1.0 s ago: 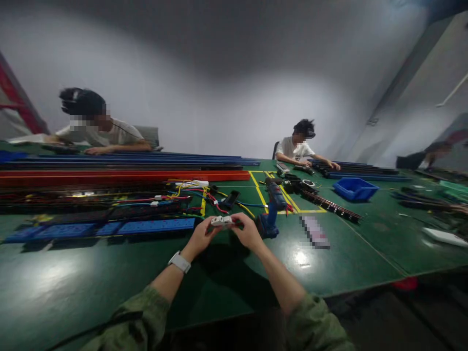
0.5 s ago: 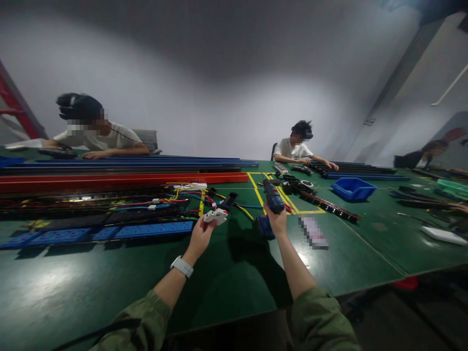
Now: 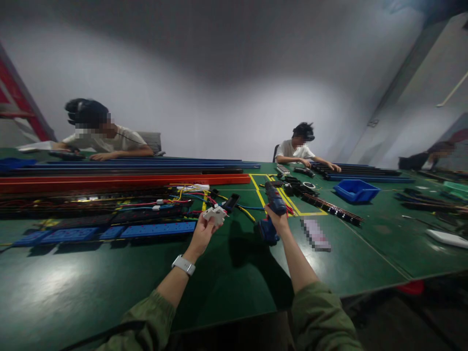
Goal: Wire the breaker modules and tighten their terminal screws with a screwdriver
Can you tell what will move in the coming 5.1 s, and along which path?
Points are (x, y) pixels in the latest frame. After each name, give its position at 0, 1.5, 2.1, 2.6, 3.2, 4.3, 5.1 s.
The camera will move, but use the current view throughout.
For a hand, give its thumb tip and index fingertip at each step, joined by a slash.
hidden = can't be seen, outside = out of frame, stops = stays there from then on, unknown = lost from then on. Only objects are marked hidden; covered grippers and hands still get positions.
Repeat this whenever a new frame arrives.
white circuit breaker module: (214, 214) (212, 219) (209, 218) (216, 222) (230, 231) (231, 227) (230, 232)
blue cordless drill driver: (273, 211) (267, 257) (275, 247) (282, 222) (290, 224) stops
left hand: (214, 218)/(213, 212) (210, 217)/(209, 207) (209, 216)/(208, 210) (215, 220)/(215, 215) (231, 233)/(227, 228) (215, 231)/(218, 232) (219, 236)/(222, 240)
right hand: (266, 209)/(267, 208) (255, 251)/(258, 258) (265, 239)/(261, 237) (275, 215)/(276, 215) (294, 233)/(299, 225) (238, 230)/(235, 219) (240, 232)/(229, 227)

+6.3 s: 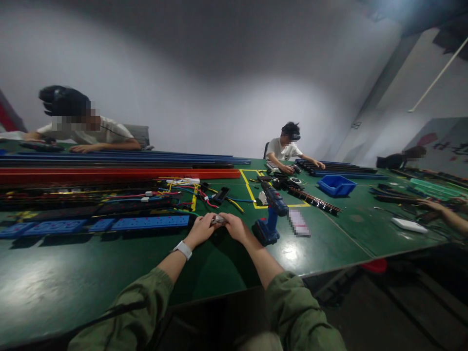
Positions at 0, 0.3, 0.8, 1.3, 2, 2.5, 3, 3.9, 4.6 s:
blue cordless drill driver: (272, 212) (272, 212) (273, 210) (260, 232) (252, 247) (249, 243) (246, 243) (242, 245) (242, 245)
right hand: (227, 223)/(218, 214) (233, 225)/(234, 211) (268, 209)/(270, 204) (248, 224)/(248, 224) (238, 242)/(237, 242) (234, 239)/(234, 237) (232, 238)/(232, 234) (230, 241)/(229, 240) (231, 242)/(230, 239)

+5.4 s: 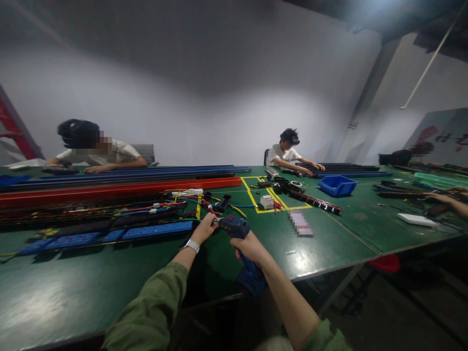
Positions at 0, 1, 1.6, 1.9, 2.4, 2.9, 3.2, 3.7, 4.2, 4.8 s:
white circuit breaker module: (216, 221) (216, 223) (216, 223) (216, 223) (217, 222) (229, 217) stops
blue cordless drill driver: (244, 248) (243, 248) (244, 248) (243, 248) (245, 248) (263, 244) (258, 240) stops
left hand: (219, 223)/(218, 222) (219, 224)/(217, 223) (219, 224)/(217, 223) (219, 224)/(218, 223) (220, 223)/(217, 223) (230, 219)/(226, 218) stops
right hand: (233, 243)/(231, 238) (232, 243)/(231, 238) (232, 243)/(230, 238) (233, 243)/(231, 239) (234, 242)/(232, 237) (251, 233)/(252, 232) (248, 234)/(247, 229) (246, 234)/(245, 230) stops

